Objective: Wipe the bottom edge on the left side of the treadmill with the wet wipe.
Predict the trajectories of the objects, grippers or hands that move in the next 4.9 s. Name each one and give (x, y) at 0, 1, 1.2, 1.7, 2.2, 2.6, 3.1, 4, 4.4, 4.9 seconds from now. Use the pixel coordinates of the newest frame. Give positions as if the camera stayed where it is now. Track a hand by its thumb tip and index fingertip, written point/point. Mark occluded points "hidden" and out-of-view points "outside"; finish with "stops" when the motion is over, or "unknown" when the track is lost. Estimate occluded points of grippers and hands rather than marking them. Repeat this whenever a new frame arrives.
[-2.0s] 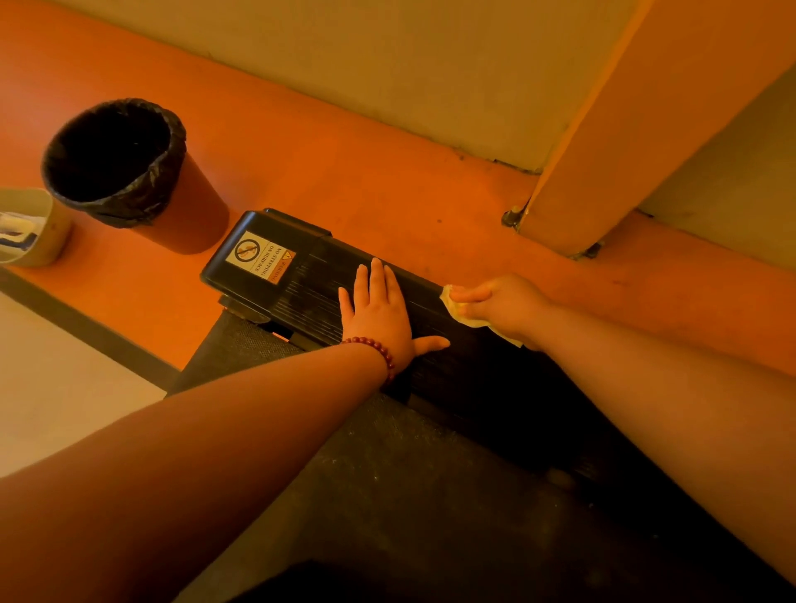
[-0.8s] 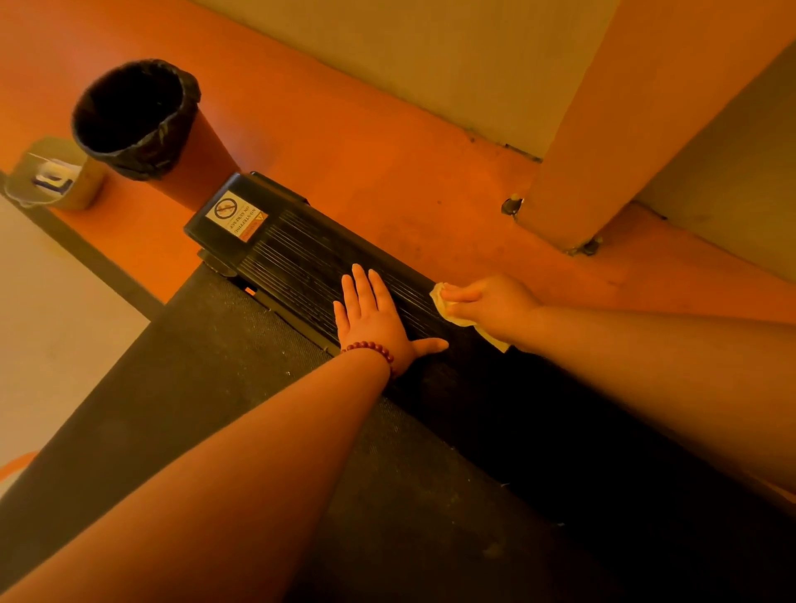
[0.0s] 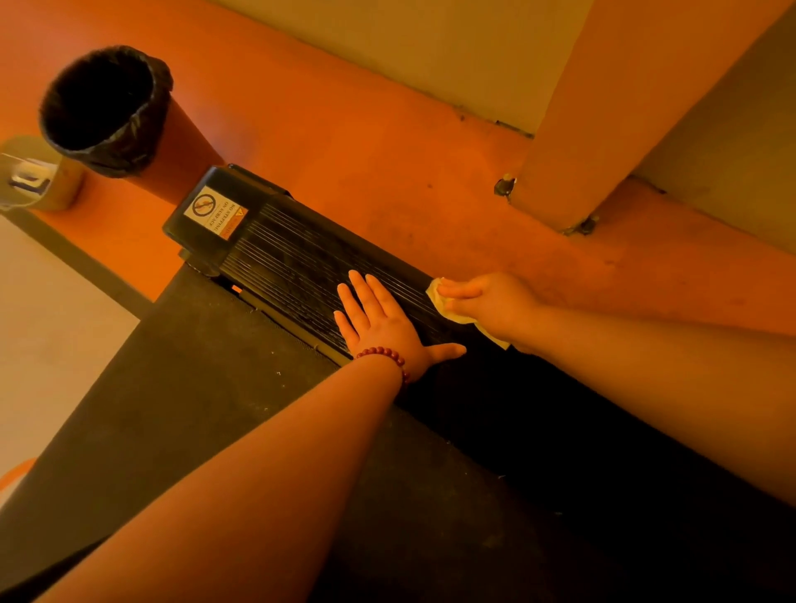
white wet wipe: (453, 310) (523, 351) (551, 368) (561, 373) (560, 372) (620, 404) (666, 419) outside outside outside
left hand: (463, 349)/(366, 276) (541, 386)/(443, 305) (542, 391)/(444, 305) (544, 391)/(449, 304) (545, 390)/(450, 304) (617, 446)/(569, 340) (633, 473)/(610, 359) (723, 520)/(719, 408) (752, 560)/(775, 438) (795, 578)/outside
right hand: (440, 293)/(436, 289) (525, 349)/(512, 331) (551, 362)/(537, 347) (561, 368)/(546, 348) (568, 375)/(550, 353) (637, 410)/(609, 380) (646, 448)/(626, 404) (753, 505)/(755, 464) outside outside

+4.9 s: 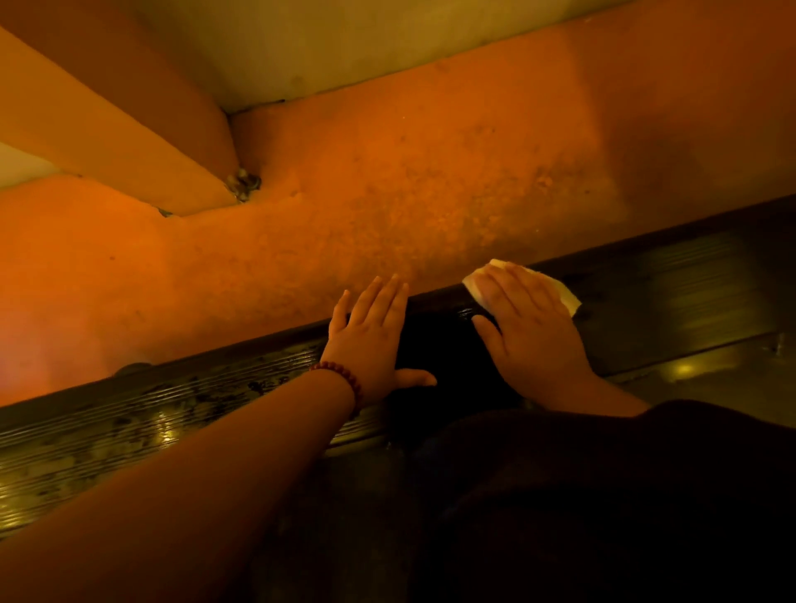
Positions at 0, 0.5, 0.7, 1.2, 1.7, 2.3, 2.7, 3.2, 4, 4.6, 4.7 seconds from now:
white wet wipe: (520, 285) (552, 278) (524, 283) (569, 275) (639, 263) (673, 259) (732, 248) (795, 237) outside outside outside
left hand: (437, 370)/(402, 273) (437, 361)/(408, 276) (448, 361)/(411, 276) (452, 361)/(413, 277) (562, 267)/(573, 221) (607, 261)/(623, 222) (634, 258)/(651, 220) (712, 232)/(717, 195) (715, 239)/(682, 223) (725, 239)/(702, 217) (731, 239)/(712, 215)
right hand: (474, 311)/(479, 274) (500, 304)/(506, 266) (473, 315)/(473, 279) (515, 301)/(520, 269) (577, 274)/(585, 252) (628, 275)/(625, 247) (692, 253)/(689, 223) (744, 244)/(729, 212) (750, 242)/(734, 218) (784, 223)/(757, 205) (773, 230)/(746, 212)

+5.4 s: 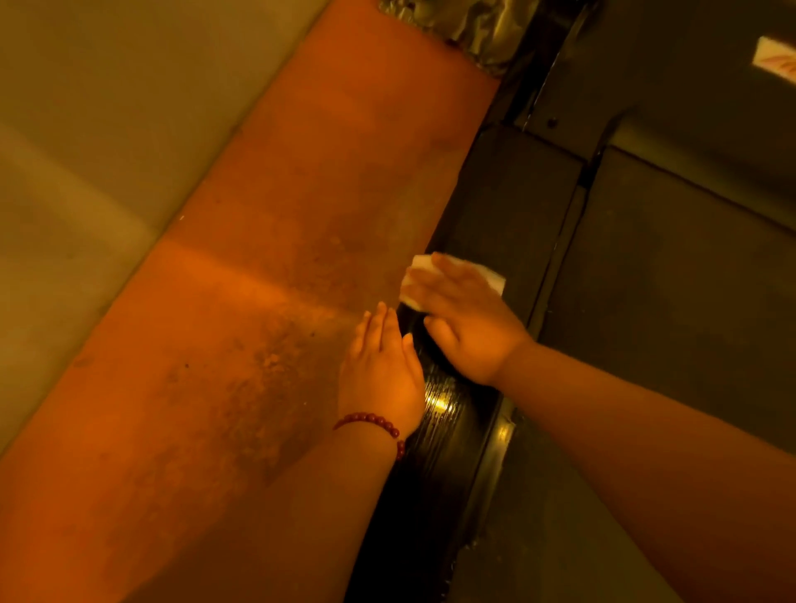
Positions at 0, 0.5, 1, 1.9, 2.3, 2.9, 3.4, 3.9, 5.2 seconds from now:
white wet wipe: (451, 276) (448, 279) (469, 232) (484, 199) (495, 172) (503, 153) (510, 143) (523, 214) (585, 356)
left hand: (404, 331)/(389, 301) (406, 329)/(392, 296) (409, 329)/(395, 291) (440, 232)/(423, 204) (457, 221)/(436, 197) (461, 215)/(440, 192) (470, 212)/(449, 189) (482, 241)/(449, 220) (552, 371)/(526, 344)
right hand: (426, 315)/(403, 282) (428, 317)/(404, 281) (457, 262)/(433, 230) (464, 223)/(441, 198) (472, 190)/(458, 166) (486, 168)/(469, 148) (489, 168)/(475, 135) (520, 251)/(485, 217) (621, 371)/(583, 338)

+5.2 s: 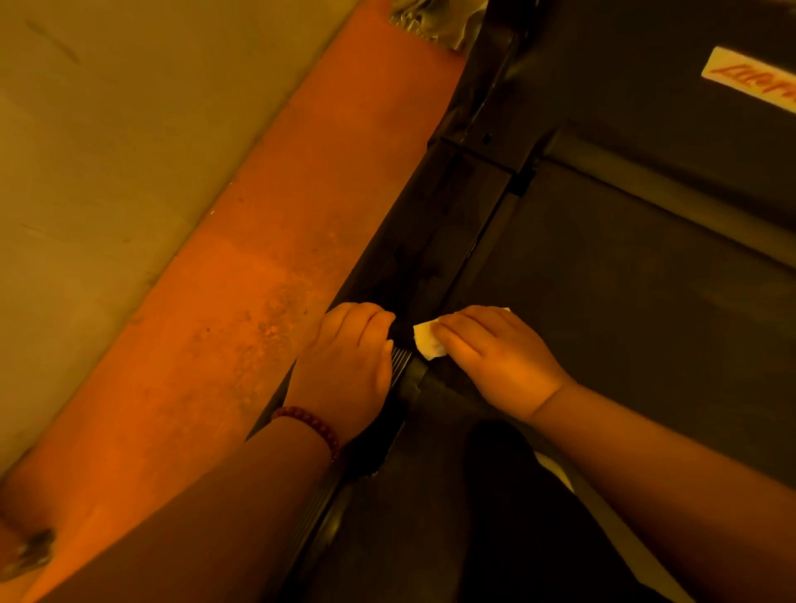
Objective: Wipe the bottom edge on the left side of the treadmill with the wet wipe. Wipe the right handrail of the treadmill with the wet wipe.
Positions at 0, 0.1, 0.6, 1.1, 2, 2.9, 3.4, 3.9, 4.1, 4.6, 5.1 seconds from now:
white wet wipe: (433, 337) (425, 357) (427, 525) hidden hidden hidden hidden hidden hidden hidden hidden
left hand: (384, 343)/(385, 324) (367, 372)/(369, 349) outside/(315, 512) unknown
right hand: (455, 350)/(438, 324) (449, 368)/(434, 343) (477, 538)/(442, 481) unknown

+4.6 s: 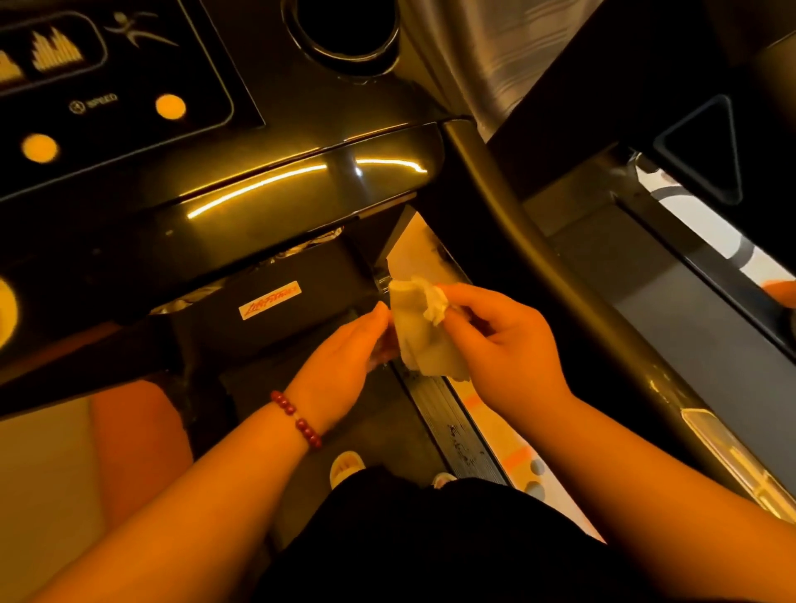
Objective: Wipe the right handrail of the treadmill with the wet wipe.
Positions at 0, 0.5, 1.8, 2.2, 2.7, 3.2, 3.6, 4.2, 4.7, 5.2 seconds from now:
white wet wipe: (424, 326) (392, 345) (445, 227) (460, 215) (448, 211) (456, 214) (457, 220) (430, 214) (426, 223) (445, 222)
left hand: (394, 295)/(426, 313) (346, 289)/(399, 312) (438, 222)/(435, 225) (468, 218)/(459, 188) (459, 212)/(451, 184) (473, 212)/(460, 186) (469, 222)/(463, 193) (424, 204)/(433, 199) (434, 220)/(445, 215) (451, 216)/(456, 201)
right hand: (432, 305)/(424, 287) (421, 305)/(398, 307) (480, 232)/(483, 164) (479, 229)/(484, 152) (478, 228)/(479, 154) (475, 229)/(474, 157) (479, 230)/(472, 158) (476, 235)/(473, 157) stops

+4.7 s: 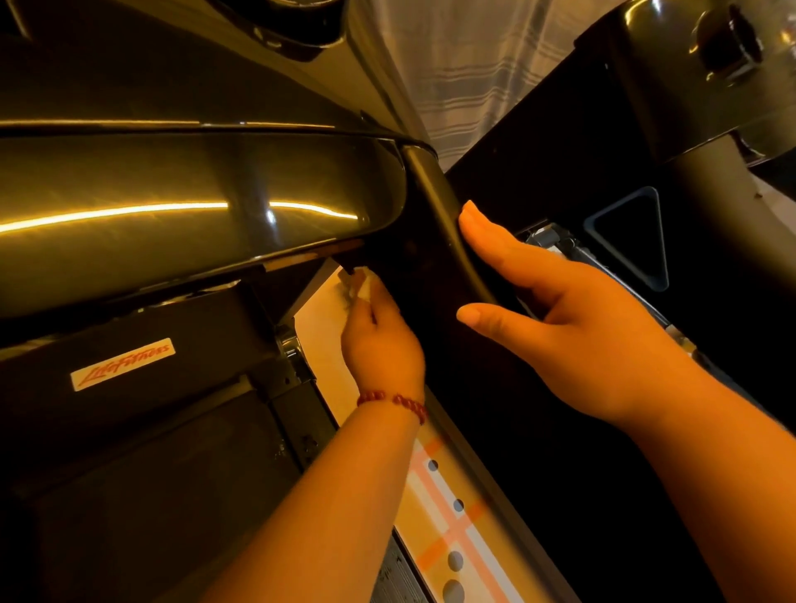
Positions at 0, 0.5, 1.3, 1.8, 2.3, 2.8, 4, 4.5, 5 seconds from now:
white wet wipe: (359, 285) (391, 286) (497, 351) (455, 306) (479, 367) (437, 361) (470, 389) (512, 387) (571, 459)
left hand: (372, 281)/(385, 276) (403, 280)/(406, 259) (510, 347)/(482, 280) (466, 303)/(444, 256) (497, 359)/(479, 309) (450, 352)/(447, 317) (488, 381)/(470, 333) (514, 369)/(500, 320) (597, 458)/(558, 388)
right hand: (470, 319)/(466, 196) (463, 321)/(464, 201) (550, 388)/(514, 279) (536, 392)/(512, 294) (531, 394)/(514, 295) (535, 414)/(517, 294) (534, 414)/(519, 299) (576, 449)/(558, 338) (595, 472)/(565, 352)

